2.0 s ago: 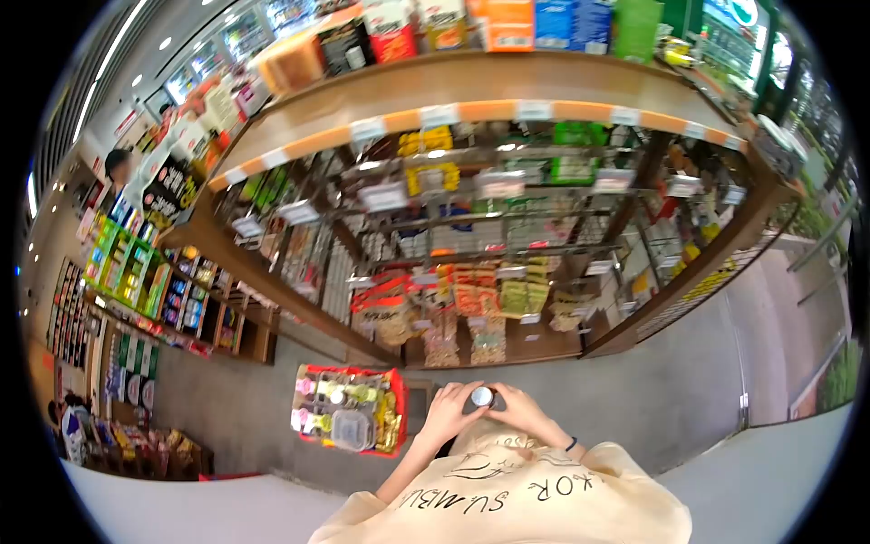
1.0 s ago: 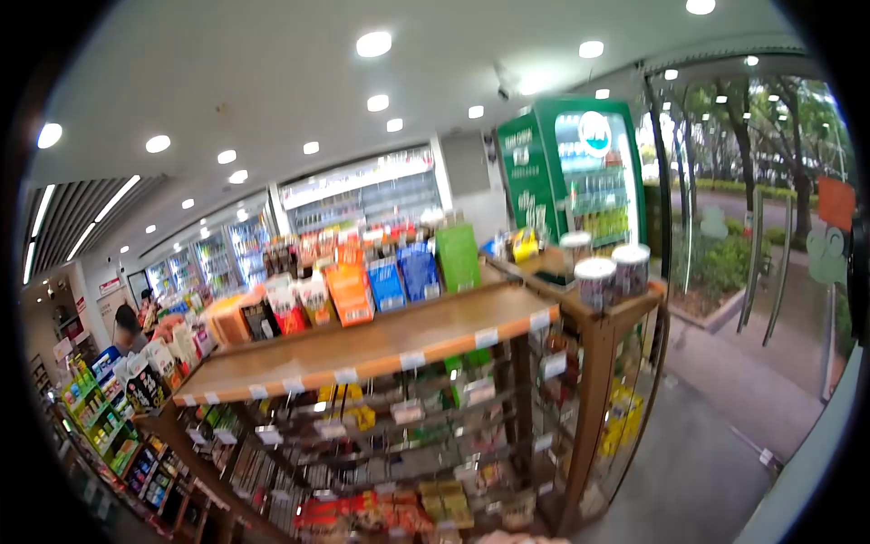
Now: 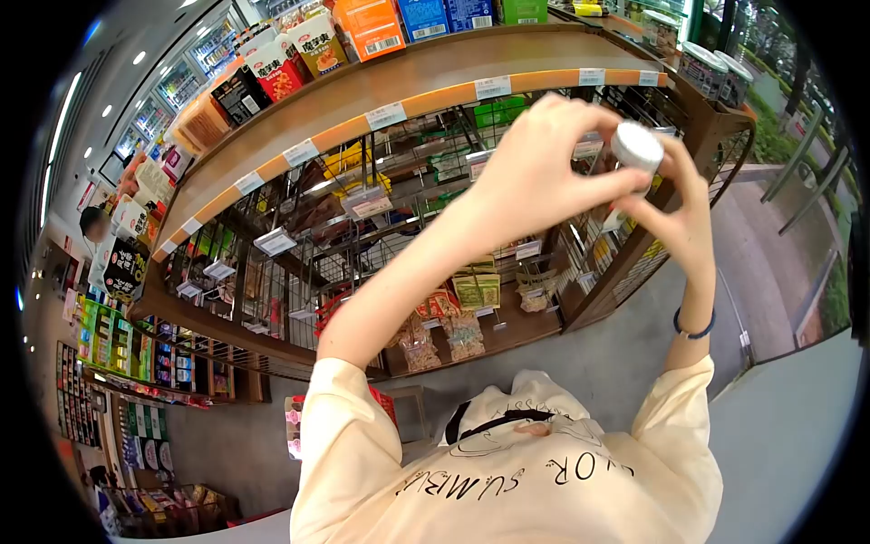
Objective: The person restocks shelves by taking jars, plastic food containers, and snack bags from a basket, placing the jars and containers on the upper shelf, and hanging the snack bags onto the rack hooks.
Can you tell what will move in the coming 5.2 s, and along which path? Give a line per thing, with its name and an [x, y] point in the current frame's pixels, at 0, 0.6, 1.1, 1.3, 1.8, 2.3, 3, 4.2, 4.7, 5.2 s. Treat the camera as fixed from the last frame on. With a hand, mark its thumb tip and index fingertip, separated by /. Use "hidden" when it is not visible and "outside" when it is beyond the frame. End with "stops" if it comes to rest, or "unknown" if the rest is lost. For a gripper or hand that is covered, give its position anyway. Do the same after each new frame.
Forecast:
small jar with silver lid and green-white label: [632, 160] [643, 35] [643, 32] [645, 37] [655, 46] [658, 54] hidden hidden hidden hidden
left hand: [633, 187]/[615, 131] [660, 10]/[636, 4] [648, 10]/[630, 9] [653, 21]/[635, 17] [661, 35]/[640, 27] [662, 32]/[640, 27] [597, 258]/[586, 200] [405, 479]/[395, 478] [340, 457]/[331, 456] [321, 423]/[304, 423]
right hand: [617, 199]/[636, 136] [652, 30]/[653, 1] [640, 25]/[639, 12] [644, 35]/[647, 22] [653, 46]/[654, 21] [656, 42]/[655, 4] [635, 183]/[627, 155] [360, 461]/[355, 460] [351, 432]/[340, 423] [334, 420]/[319, 411]

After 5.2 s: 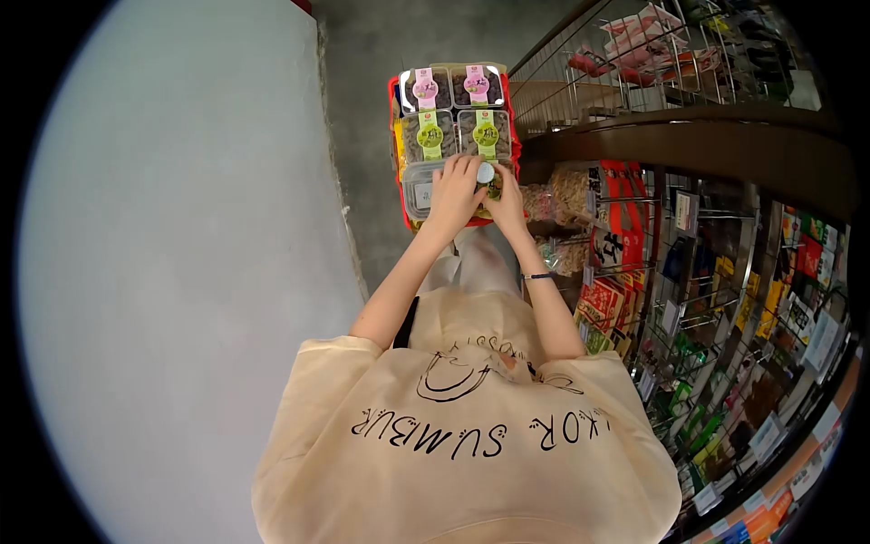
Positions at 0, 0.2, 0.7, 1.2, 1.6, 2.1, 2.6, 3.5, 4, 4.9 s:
small jar with silver lid and green-white label: [485, 174] [485, 175] [483, 176] [457, 238] [443, 329] [489, 444] outside outside outside outside
left hand: [482, 190]/[480, 158] [481, 186]/[481, 158] [482, 188]/[480, 160] [456, 252]/[453, 216] [444, 334]/[450, 304] [489, 463]/[512, 449] outside outside outside outside
right hand: [482, 191]/[497, 163] [481, 188]/[490, 158] [481, 190]/[489, 163] [458, 266]/[483, 234] [430, 352]/[468, 321] [459, 442]/[507, 432] [517, 534]/[549, 534] outside outside outside

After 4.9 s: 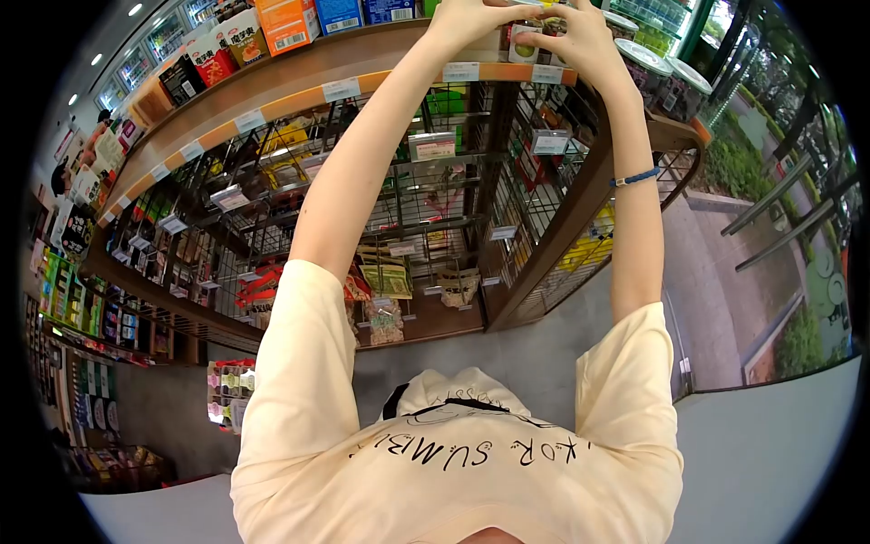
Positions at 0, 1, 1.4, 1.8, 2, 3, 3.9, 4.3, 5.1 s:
left hand: [537, 8]/outside [538, 15]/outside [482, 37]/[458, 9] [389, 341]/[377, 328] [397, 420]/[390, 411] [316, 488]/[306, 481] [247, 431]/[253, 434] [244, 424]/[251, 431] [235, 428]/[245, 430]
right hand: [528, 35]/[541, 12] [535, 33]/outside [553, 56]/[583, 14] [480, 271]/[472, 258] [456, 350]/[449, 338] [323, 458]/[317, 439] [247, 417]/[236, 399] [243, 411]/[236, 391] [244, 426]/[244, 403]

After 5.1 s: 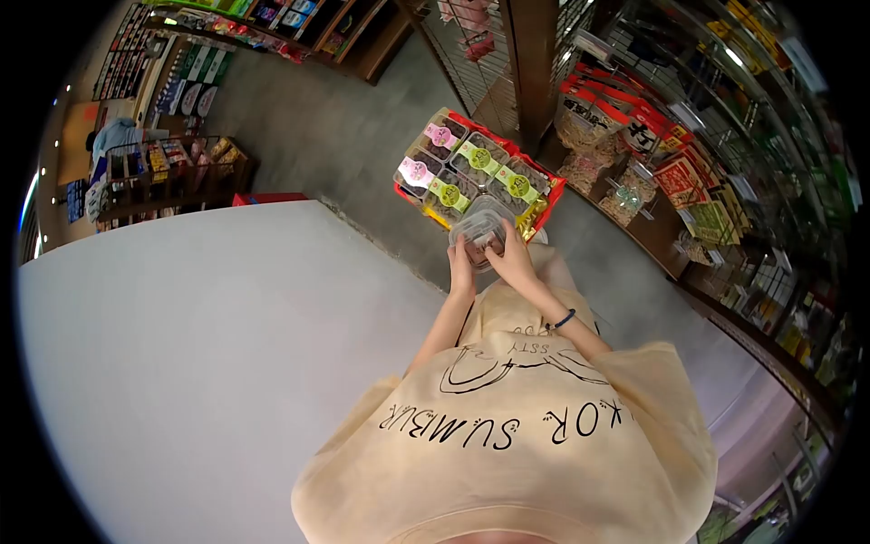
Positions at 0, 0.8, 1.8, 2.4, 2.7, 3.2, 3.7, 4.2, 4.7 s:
clear plastic food container with white label: [481, 235] [503, 300] [791, 451] hidden hidden hidden hidden hidden hidden
left hand: [462, 236]/[463, 238] [487, 324]/[466, 284] [759, 500]/[800, 476] unknown
right hand: [489, 249]/[506, 219] [501, 343]/[553, 326] [757, 480]/[785, 481] unknown

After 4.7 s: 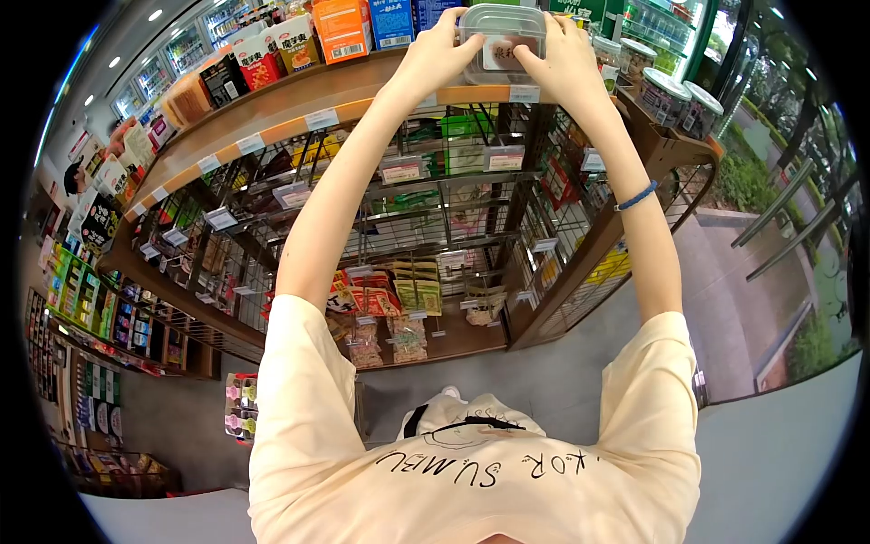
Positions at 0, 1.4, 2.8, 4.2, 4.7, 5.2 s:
left hand: [483, 39]/[465, 12] [440, 443]/[442, 432] [305, 475]/[298, 470] [267, 434]/[276, 436] [274, 435]/[274, 436] [271, 450]/[256, 446]
right hand: [523, 46]/[549, 13] [499, 387]/[493, 385] [336, 447]/[332, 442] [288, 411]/[299, 415] [292, 415]/[302, 428] [286, 422]/[290, 432]

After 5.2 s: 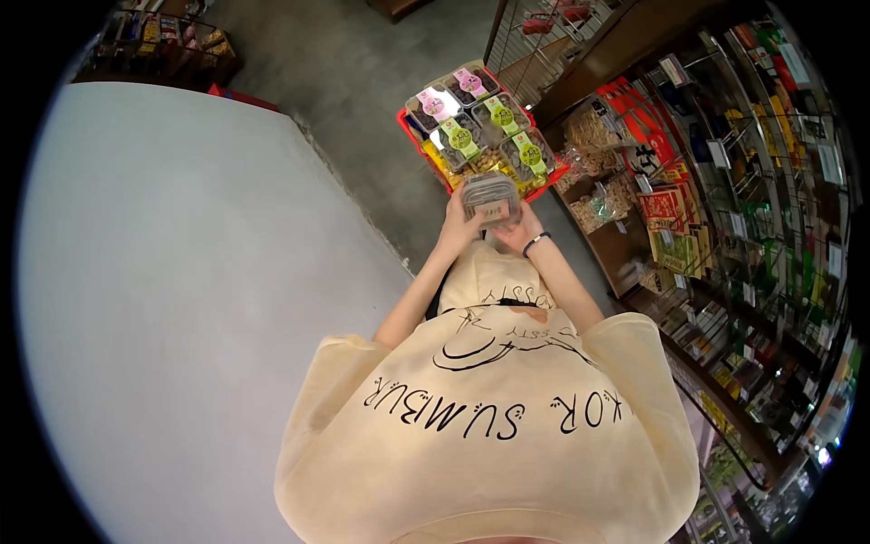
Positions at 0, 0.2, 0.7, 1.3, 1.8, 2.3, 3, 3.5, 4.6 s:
clear plastic food container with white label: [489, 200] [495, 206] [562, 264] [677, 383] [697, 472] [755, 490] hidden hidden hidden
left hand: [481, 212]/[461, 181] [488, 224]/[466, 187] [547, 285]/[530, 233] [648, 391]/[663, 352] [689, 463]/[712, 450] [759, 479]/[777, 465] unknown
right hand: [519, 198]/[501, 201] [528, 203]/[509, 204] [598, 280]/[590, 256] [678, 400]/[688, 369] [682, 475]/[695, 462] [735, 486]/[748, 487] unknown

